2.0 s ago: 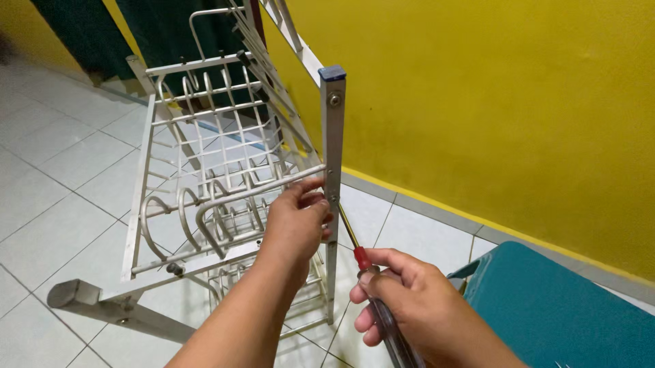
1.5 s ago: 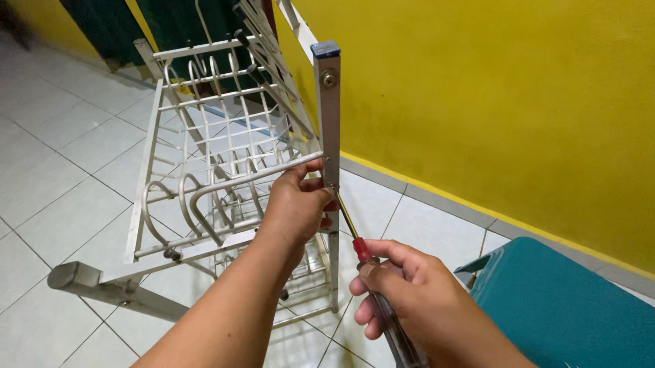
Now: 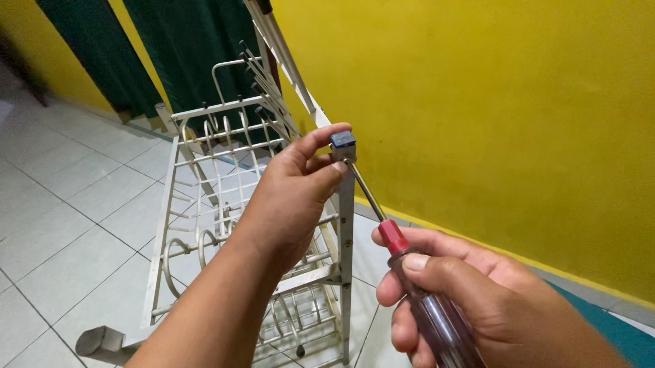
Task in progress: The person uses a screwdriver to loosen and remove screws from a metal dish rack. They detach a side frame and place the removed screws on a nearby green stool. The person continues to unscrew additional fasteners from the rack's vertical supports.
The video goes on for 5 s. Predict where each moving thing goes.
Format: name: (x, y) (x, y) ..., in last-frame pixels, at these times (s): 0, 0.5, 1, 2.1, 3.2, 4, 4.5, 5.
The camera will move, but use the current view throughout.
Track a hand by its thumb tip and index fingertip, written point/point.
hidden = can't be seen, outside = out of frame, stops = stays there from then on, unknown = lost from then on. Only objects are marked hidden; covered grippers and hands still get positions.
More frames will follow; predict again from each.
red-collared screwdriver with clear handle: (398, 247) (393, 250) (391, 250) (400, 229) (400, 222) (422, 215) (428, 233) (435, 238)
metal screw with washer: (346, 162) (346, 162) (346, 162) (363, 157) (365, 153) (384, 146) stops
left hand: (344, 168)/(348, 130) (340, 167)/(346, 128) (338, 171)/(345, 131) (351, 161)/(355, 126) (346, 152)/(352, 123) (357, 150)/(365, 120) (376, 152)/(381, 123) (380, 154)/(385, 126)
right hand: (417, 263)/(396, 244) (410, 257)/(381, 247) (412, 258)/(382, 247) (404, 238)/(387, 233) (421, 222)/(390, 217) (453, 213)/(411, 217) (471, 238)/(430, 248) (425, 275)/(437, 239)

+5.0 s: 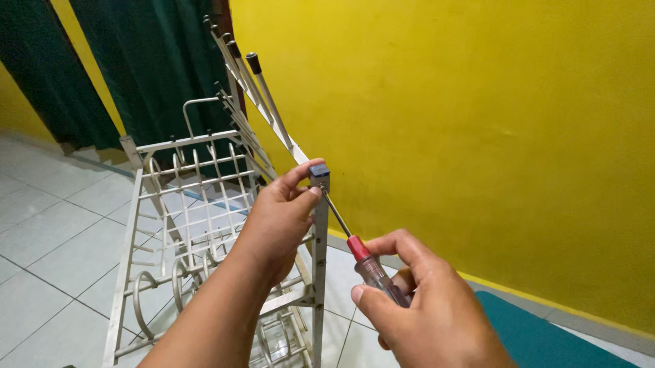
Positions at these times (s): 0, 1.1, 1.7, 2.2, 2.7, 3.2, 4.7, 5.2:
left hand: (321, 190)/(326, 167) (317, 184)/(324, 161) (316, 188)/(323, 165) (312, 190)/(318, 165) (307, 190)/(315, 164) (307, 190)/(315, 162) (307, 186)/(316, 160) (307, 183)/(317, 157)
right hand: (356, 291)/(367, 260) (356, 284)/(358, 272) (355, 277)/(358, 263) (359, 280)/(362, 270) (367, 281)/(368, 265) (368, 275)/(366, 280) (370, 282)/(373, 276) (379, 286)/(386, 271)

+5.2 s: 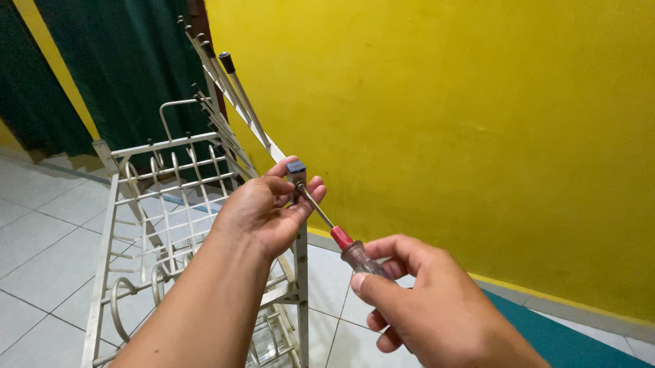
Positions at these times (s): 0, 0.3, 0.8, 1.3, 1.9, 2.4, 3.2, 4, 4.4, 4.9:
red-collared screwdriver with clear handle: (351, 250) (354, 253) (348, 258) (351, 253) (355, 253) (350, 253) (347, 255) (348, 260) stops
right hand: (361, 285)/(368, 270) (369, 260)/(367, 253) (361, 279)/(356, 264) (362, 280)/(368, 271) (369, 299)/(380, 262) (359, 287)/(370, 264) (354, 291)/(364, 266) (349, 296)/(362, 261) (346, 292)/(351, 265) (356, 275)/(348, 269)

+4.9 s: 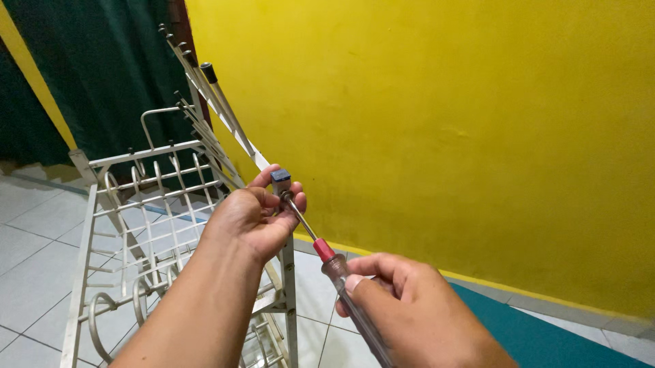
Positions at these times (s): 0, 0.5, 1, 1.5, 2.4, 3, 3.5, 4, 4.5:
red-collared screwdriver with clear handle: (332, 263) (341, 264) (344, 267) (347, 270) (356, 275) (339, 202) (282, 154) (274, 147) (290, 138)
metal bar with black-tipped pegs: (220, 114) (220, 114) (220, 114) (220, 114) (220, 114) (220, 114) (217, 133) (228, 119) (233, 116)
metal screw with washer: (287, 196) (288, 199) (290, 201) (290, 204) (287, 204) (283, 215) (282, 220) (284, 211) (291, 206)
left hand: (275, 201)/(278, 166) (280, 196)/(281, 166) (287, 202)/(283, 167) (289, 204)/(284, 170) (285, 204)/(282, 171) (282, 217)/(279, 180) (279, 217)/(282, 181) (282, 210)/(279, 172) (287, 201)/(286, 162)
right hand: (344, 276)/(335, 270) (341, 299)/(354, 266) (347, 304)/(359, 271) (350, 297)/(364, 274) (372, 307)/(371, 279) (329, 206)/(331, 217) (262, 162)/(271, 177) (263, 164)/(268, 169) (282, 152)/(291, 160)

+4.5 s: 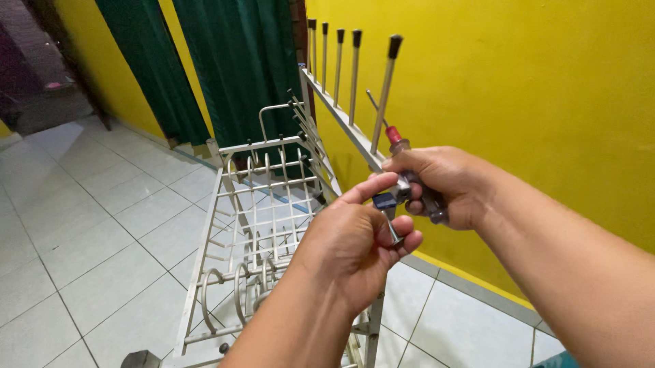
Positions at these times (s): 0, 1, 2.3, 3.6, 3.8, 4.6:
red-collared screwdriver with clear handle: (399, 146) (463, 204) outside outside outside outside
metal bar with black-tipped pegs: (342, 121) (398, 145) outside outside outside outside
metal screw with washer: (393, 233) (397, 234) hidden outside outside outside
left hand: (390, 228)/(392, 176) (380, 207)/(390, 172) outside outside outside outside
right hand: (387, 162)/(396, 173) (433, 227)/(434, 240) outside outside outside outside

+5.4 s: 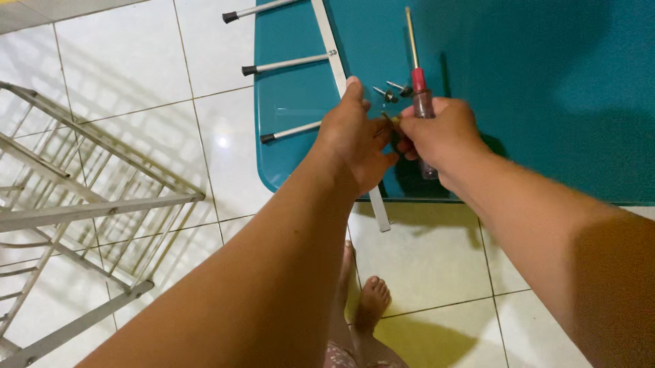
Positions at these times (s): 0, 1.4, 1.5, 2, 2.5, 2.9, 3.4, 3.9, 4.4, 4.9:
red-collared screwdriver with clear handle: (422, 96) (432, 65) (408, 66) hidden hidden hidden hidden hidden hidden hidden
metal screw with washer: (390, 120) hidden hidden (379, 84) stops
left hand: (352, 82)/(366, 105) (341, 7)/(369, 29) outside/(365, 8) unknown
right hand: (402, 122)/(402, 118) (408, 96)/(404, 89) (381, 106)/(384, 109) unknown

